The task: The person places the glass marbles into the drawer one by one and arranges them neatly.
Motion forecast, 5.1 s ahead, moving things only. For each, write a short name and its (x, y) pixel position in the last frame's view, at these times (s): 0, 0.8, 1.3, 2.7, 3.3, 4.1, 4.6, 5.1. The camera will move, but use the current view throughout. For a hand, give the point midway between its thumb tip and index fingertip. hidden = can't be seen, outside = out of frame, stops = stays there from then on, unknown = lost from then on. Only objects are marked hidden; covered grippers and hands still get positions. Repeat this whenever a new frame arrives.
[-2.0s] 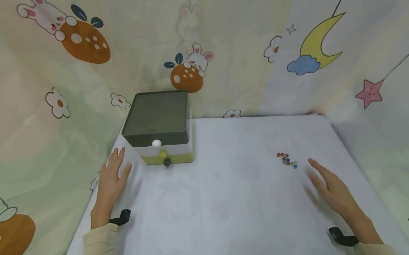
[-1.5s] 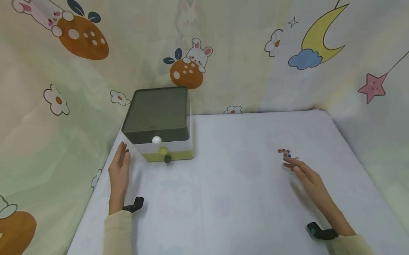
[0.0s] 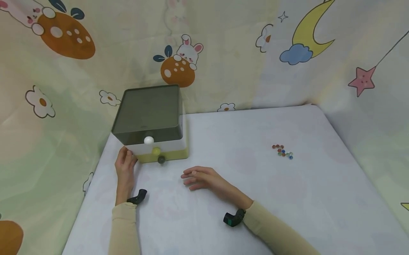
yellow-green drawer with dark knob: (162, 156) (162, 156) (162, 156) (161, 158) (160, 162) (158, 168) (157, 173) (158, 174)
left hand: (131, 147) (131, 148) (132, 148) (132, 150) (133, 154) (133, 156) stops
right hand: (189, 174) (175, 165) (166, 163) (159, 164) (158, 172) (156, 187) (154, 199) (154, 204)

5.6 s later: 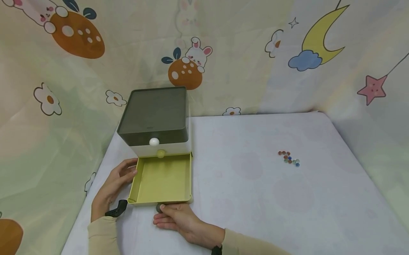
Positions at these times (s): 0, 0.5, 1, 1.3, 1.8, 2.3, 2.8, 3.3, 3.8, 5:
right hand: (159, 211) (163, 217) (176, 218) (191, 213) (220, 179) (249, 157) (274, 150) (289, 148) (289, 150) (291, 153)

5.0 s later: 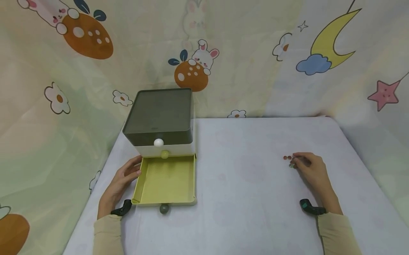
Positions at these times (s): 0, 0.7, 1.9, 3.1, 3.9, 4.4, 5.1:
amber glass marble: (293, 157) (294, 159) (293, 159) (293, 159) (294, 156) (296, 149) (276, 149)
right hand: (297, 158) (298, 160) (297, 160) (297, 162) (299, 157) (300, 151) (279, 149)

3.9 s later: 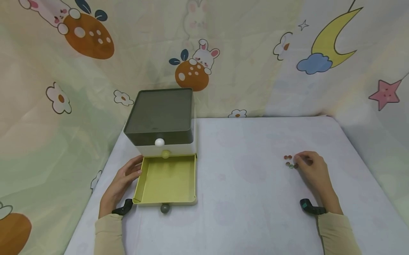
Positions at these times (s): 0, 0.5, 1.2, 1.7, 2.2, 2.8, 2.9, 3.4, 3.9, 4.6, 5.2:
amber glass marble: (295, 156) (297, 149) (277, 149) (251, 151) (223, 158) (201, 164) (196, 164) (182, 171) (176, 173) stops
right hand: (300, 157) (301, 150) (280, 149) (253, 150) (224, 156) (199, 163) (196, 164) (182, 172) (176, 174) (176, 180) (179, 181)

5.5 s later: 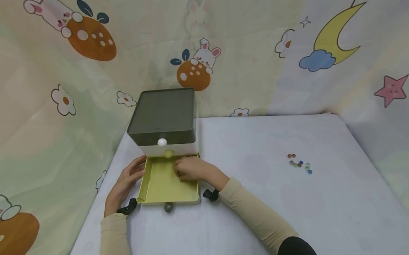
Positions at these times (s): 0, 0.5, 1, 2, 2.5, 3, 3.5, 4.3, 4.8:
amber glass marble: (177, 175) (168, 201) stops
right hand: (180, 180) (180, 181) (189, 182) (226, 174) (247, 164) (267, 153) (283, 147) (294, 153) (294, 156)

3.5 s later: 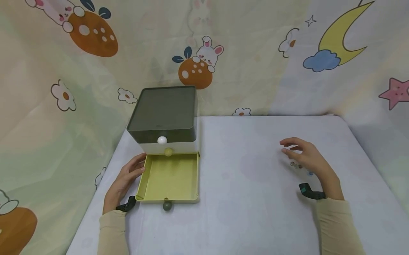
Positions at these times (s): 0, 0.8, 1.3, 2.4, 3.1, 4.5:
amber glass marble: (295, 157) (295, 157) (295, 157) (294, 156) (284, 148) (230, 166)
right hand: (284, 148) (295, 154) (296, 157) (297, 156) (286, 147) (231, 168)

